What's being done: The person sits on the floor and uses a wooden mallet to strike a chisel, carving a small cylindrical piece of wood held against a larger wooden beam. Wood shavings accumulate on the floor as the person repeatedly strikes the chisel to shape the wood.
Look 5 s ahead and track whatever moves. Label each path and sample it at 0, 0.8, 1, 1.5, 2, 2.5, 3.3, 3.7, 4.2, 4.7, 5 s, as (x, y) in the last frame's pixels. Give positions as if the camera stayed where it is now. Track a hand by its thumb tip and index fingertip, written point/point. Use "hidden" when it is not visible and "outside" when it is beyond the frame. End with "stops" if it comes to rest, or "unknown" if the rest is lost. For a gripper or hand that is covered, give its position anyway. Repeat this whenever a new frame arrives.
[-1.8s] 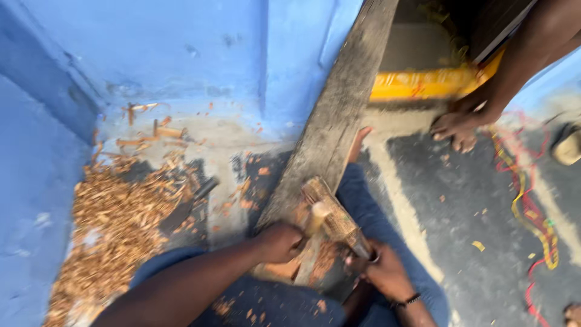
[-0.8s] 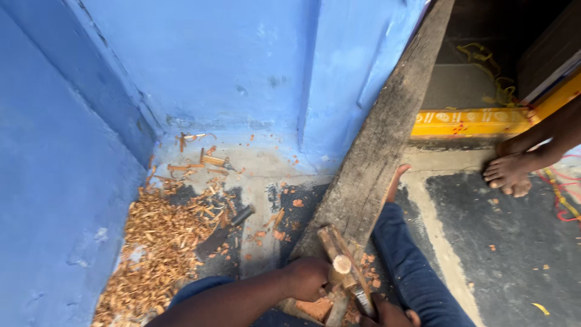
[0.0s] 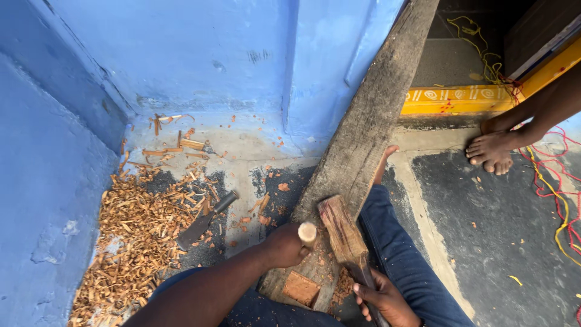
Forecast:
wooden mallet: (350, 247) (345, 249) (361, 238) (362, 232) (347, 230) (353, 236) (347, 236) (341, 241) (342, 246) (332, 249) (334, 250)
wooden-handled chisel: (307, 242) (208, 30) (243, 134) (296, 204) (292, 208) (298, 218) (292, 233) (294, 228) stops
left hand: (308, 252)/(310, 245) (246, 58)/(240, 55) (288, 167)/(289, 169) (294, 219)/(302, 216) (286, 225)/(287, 222) (295, 242)/(300, 241) (292, 249)/(294, 243) (293, 248)/(296, 246) (297, 250)/(298, 248) stops
right hand: (355, 287)/(352, 278) (356, 290)/(353, 274) (364, 277)/(361, 262) (366, 268)/(363, 255) (351, 269)/(349, 249) (357, 271)/(353, 252) (348, 274)/(347, 255) (343, 285)/(348, 265) (344, 287)/(354, 269) stops

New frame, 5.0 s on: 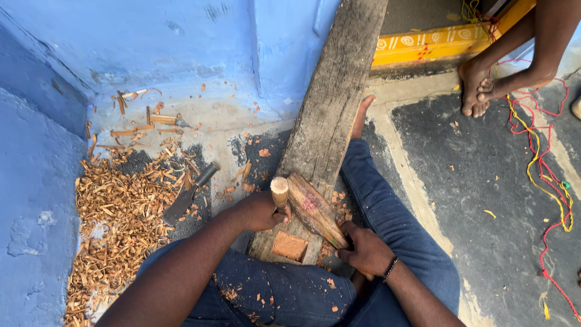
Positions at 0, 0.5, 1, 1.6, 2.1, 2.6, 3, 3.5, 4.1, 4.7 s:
wooden mallet: (323, 217) (308, 214) (335, 218) (332, 219) (343, 205) (339, 206) (321, 226) (320, 226) (317, 223) (318, 220)
wooden-handled chisel: (280, 198) (267, 187) (290, 197) (283, 197) (274, 203) (279, 198) (278, 192) (277, 198) stops
left hand: (286, 221)/(286, 219) (274, 214)/(276, 211) (295, 220)/(297, 216) (285, 222)/(284, 217) (279, 223)/(279, 218) (280, 213)/(280, 209) stops
right hand: (339, 255)/(343, 232) (326, 257)/(330, 230) (350, 260)/(354, 231) (348, 258)/(352, 234) (353, 252)/(355, 240) (355, 251)/(357, 236) (331, 268)/(339, 246) stops

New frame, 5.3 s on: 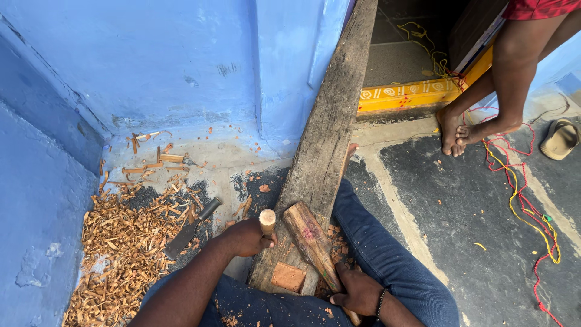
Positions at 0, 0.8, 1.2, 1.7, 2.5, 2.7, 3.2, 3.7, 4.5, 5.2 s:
wooden mallet: (314, 249) (317, 253) (332, 258) (323, 252) (370, 222) (405, 229) (415, 208) (434, 229) (431, 206) (449, 204)
wooden-handled chisel: (268, 230) (280, 232) (295, 232) (283, 229) (285, 239) (289, 242) (295, 245) (297, 241) (297, 245) (293, 239)
left hand: (273, 245)/(273, 244) (280, 256)/(277, 253) (294, 255)/(286, 252) (287, 257)/(284, 248) (287, 264)/(285, 261) (287, 266)/(284, 263) (284, 269)/(284, 265) (287, 265)/(287, 261) (290, 270)/(285, 265) (286, 265)/(285, 260)
right hand: (332, 300)/(339, 275) (331, 304)/(338, 278) (346, 301)/(350, 265) (337, 292)/(334, 263) (358, 269)/(354, 253) (380, 256)/(385, 246) (396, 209)/(397, 217) (394, 229)/(409, 223) (386, 203)/(390, 204) (417, 192)/(422, 195)

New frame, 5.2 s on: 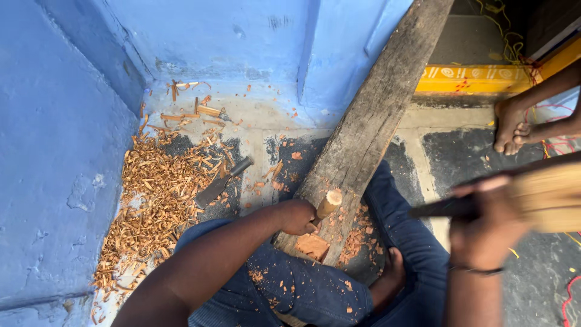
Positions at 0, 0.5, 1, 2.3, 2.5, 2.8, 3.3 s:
wooden mallet: (527, 202) (398, 192) (423, 185) (386, 209) (384, 209) stops
wooden-handled chisel: (325, 208) (323, 207) (321, 209) (324, 240) (334, 216) (331, 256) (319, 202)
left hand: (315, 231)/(314, 227) (312, 232)/(312, 229) (311, 234)/(313, 233) (321, 239)/(320, 237) (320, 239)/(320, 233) (319, 248)/(325, 248) (321, 229)/(323, 226)
right hand: (489, 182)/(492, 187) (386, 213)/(405, 200) (412, 189)/(412, 177) (373, 223)/(370, 225) (371, 223)/(368, 224) (369, 219)/(371, 221) (366, 221)/(369, 221)

